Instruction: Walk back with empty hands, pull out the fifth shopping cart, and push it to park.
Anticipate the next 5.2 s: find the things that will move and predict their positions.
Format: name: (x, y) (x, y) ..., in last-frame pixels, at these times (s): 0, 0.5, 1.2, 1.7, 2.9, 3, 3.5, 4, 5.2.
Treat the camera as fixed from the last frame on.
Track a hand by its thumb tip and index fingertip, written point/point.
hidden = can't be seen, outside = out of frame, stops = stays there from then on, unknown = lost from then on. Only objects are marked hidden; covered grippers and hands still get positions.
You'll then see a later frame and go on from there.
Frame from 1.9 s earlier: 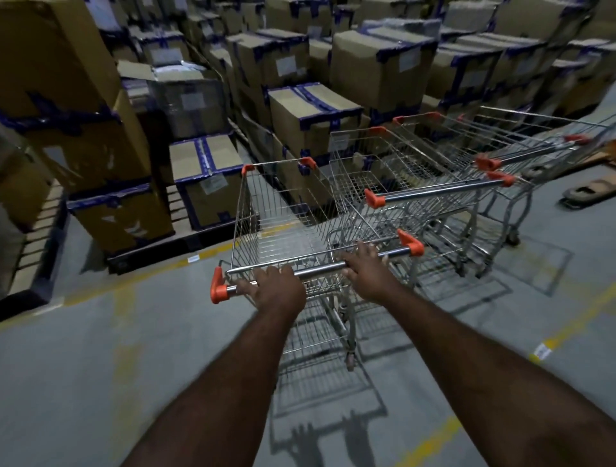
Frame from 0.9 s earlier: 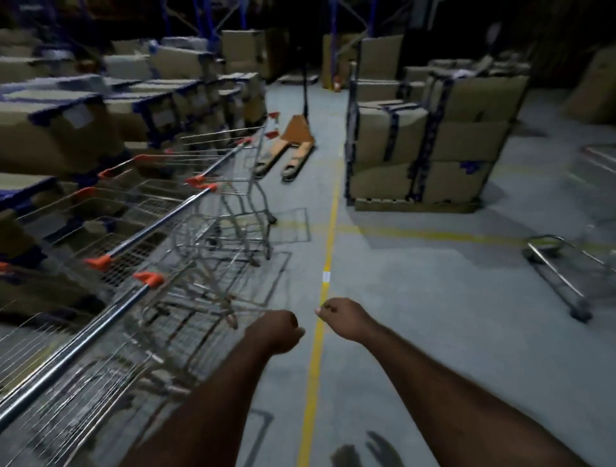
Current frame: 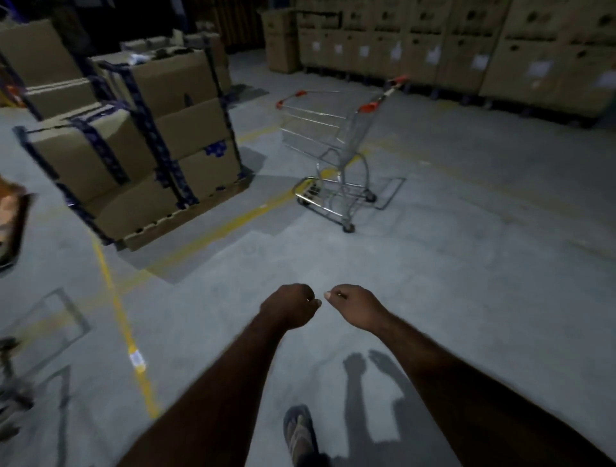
wire shopping cart with wide white handle label: (332, 144) (332, 144) (332, 144) (332, 144) (327, 140) (326, 139) (327, 147) (320, 164) (330, 211)
left hand: (318, 299)/(309, 307) (353, 205)/(346, 211) (408, 133)/(402, 137) (402, 90)/(399, 95) (384, 93)/(382, 110) (385, 92)/(383, 108) (404, 93)/(396, 113) (410, 97)/(408, 118) (425, 132)/(437, 143)
right hand: (325, 292)/(333, 308) (364, 206)/(367, 219) (420, 133)/(420, 142) (408, 91)/(408, 98) (383, 93)/(385, 98) (384, 92)/(386, 98) (398, 94)/(400, 98) (399, 101)/(394, 106) (400, 116)/(391, 121)

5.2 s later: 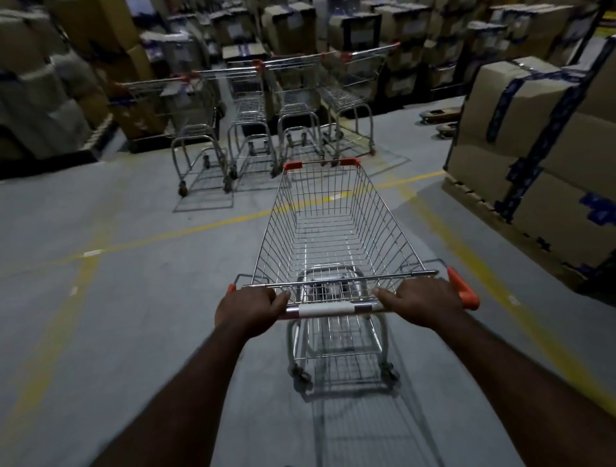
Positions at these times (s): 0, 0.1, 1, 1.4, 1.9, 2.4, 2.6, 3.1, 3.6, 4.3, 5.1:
wire shopping cart with wide white handle label: (330, 250) (320, 246) (220, 213) (167, 191) (110, 174) (71, 162) (62, 154) (49, 136) (42, 124) (35, 111) (37, 96)
left hand: (288, 290)/(267, 313) (273, 284)/(255, 305) (176, 236)/(168, 258) (126, 211)/(117, 231) (67, 192)/(60, 209) (30, 177)/(26, 194) (23, 169)/(20, 185) (13, 150)/(14, 159) (9, 134)/(13, 144) (13, 119)/(17, 129) (16, 106)/(20, 117)
right hand: (374, 291)/(408, 309) (357, 283)/(393, 301) (242, 223)/(276, 235) (184, 192)/(217, 203) (121, 177)/(153, 183) (80, 164)/(107, 169) (72, 155)/(98, 161) (57, 137)/(86, 145) (48, 126)/(69, 132) (46, 112)/(67, 121) (48, 101)/(66, 111)

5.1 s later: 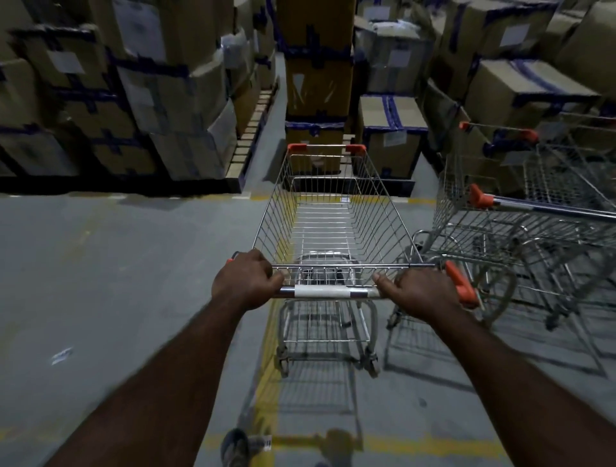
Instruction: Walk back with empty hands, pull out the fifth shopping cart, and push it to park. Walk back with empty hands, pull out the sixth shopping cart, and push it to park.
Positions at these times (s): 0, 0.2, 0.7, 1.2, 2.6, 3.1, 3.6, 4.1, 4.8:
wire shopping cart with wide white handle label: (327, 234) (320, 227) (309, 222) (310, 220) hidden hidden hidden hidden hidden
left hand: (281, 269)/(269, 277) (278, 260)/(266, 269) (307, 253)/(299, 251) (438, 255)/(441, 239) outside outside outside outside outside
right hand: (374, 276)/(401, 301) (368, 267)/(396, 292) (367, 256)/(387, 280) (451, 233)/(462, 236) outside outside outside outside outside

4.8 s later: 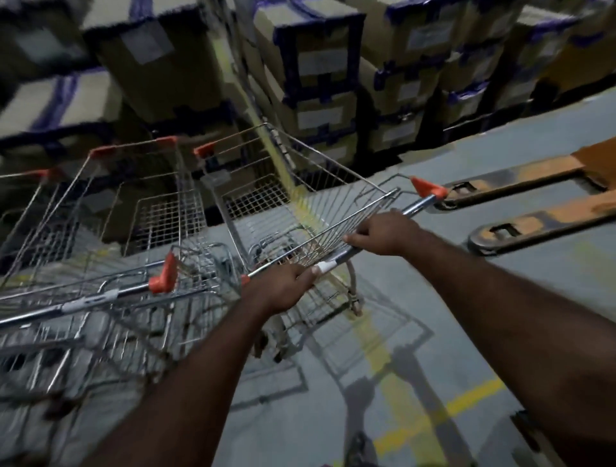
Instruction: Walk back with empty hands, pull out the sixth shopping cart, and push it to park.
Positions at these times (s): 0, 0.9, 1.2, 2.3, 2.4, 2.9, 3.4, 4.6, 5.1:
wire shopping cart missing one orange corner: (294, 217) (290, 244) (293, 257) (321, 311) (322, 316) (327, 345) (330, 358) (337, 370) (339, 360)
left hand: (319, 267)/(303, 286) (297, 339)/(271, 347) (302, 384)/(264, 371) outside outside outside outside outside outside
right hand: (342, 237)/(368, 243) (367, 281)/(393, 290) (384, 320)/(412, 322) outside/(507, 457) outside outside outside outside outside

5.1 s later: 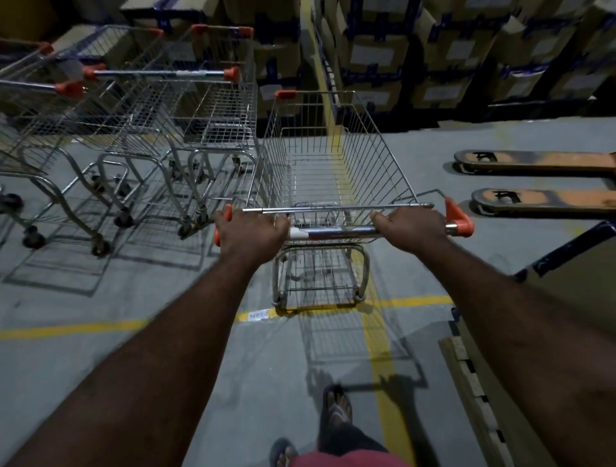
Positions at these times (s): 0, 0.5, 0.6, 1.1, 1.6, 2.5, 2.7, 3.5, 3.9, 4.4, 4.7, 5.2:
wire shopping cart with orange corners: (202, 111) (202, 111) (202, 111) (202, 111) (202, 111) (209, 88) (206, 94) (191, 128) (183, 140) (187, 155) (186, 160) (179, 170)
left hand: (283, 217)/(263, 239) (288, 208)/(275, 197) (285, 201)/(274, 191) (146, 138)/(146, 133) (100, 83)/(95, 67) (149, 76)/(145, 80) (145, 78)/(142, 90) (105, 123)/(106, 133) (94, 140)/(99, 145) (83, 161)/(83, 172) (79, 171)/(78, 177) (66, 186)/(62, 192)
right hand: (369, 216)/(397, 236) (324, 200)/(344, 202) (303, 194)/(322, 196) (179, 129)/(203, 131) (111, 76)/(137, 64) (173, 65)/(197, 82) (171, 71)/(194, 88) (143, 115)/(192, 130) (138, 130)/(187, 148) (149, 159)/(186, 166) (145, 167)/(179, 175) (121, 180)/(171, 189)

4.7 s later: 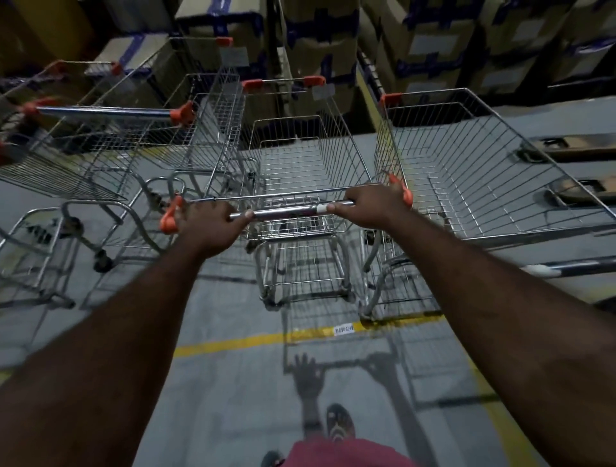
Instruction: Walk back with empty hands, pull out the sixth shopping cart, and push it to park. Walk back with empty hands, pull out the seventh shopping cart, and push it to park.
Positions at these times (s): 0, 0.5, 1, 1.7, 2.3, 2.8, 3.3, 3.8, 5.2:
wire shopping cart with orange corners: (296, 178) (288, 193) (285, 205) (283, 223) (281, 231) (281, 237) (277, 239) (270, 235) (182, 172)
left hand: (253, 211)/(232, 214) (247, 230)/(226, 234) (244, 247)/(221, 249) (246, 272)/(226, 268) (250, 283)/(229, 282) (248, 288)/(227, 284) (247, 292)/(226, 288) (243, 277)/(237, 290) (20, 116)/(22, 120)
right hand: (328, 202)/(346, 205) (323, 223)/(346, 223) (326, 243)/(348, 237) (332, 265)/(355, 267) (339, 273)/(359, 275) (339, 279)/(361, 279) (339, 283)/(358, 285) (327, 268)/(359, 286) (32, 110)/(71, 111)

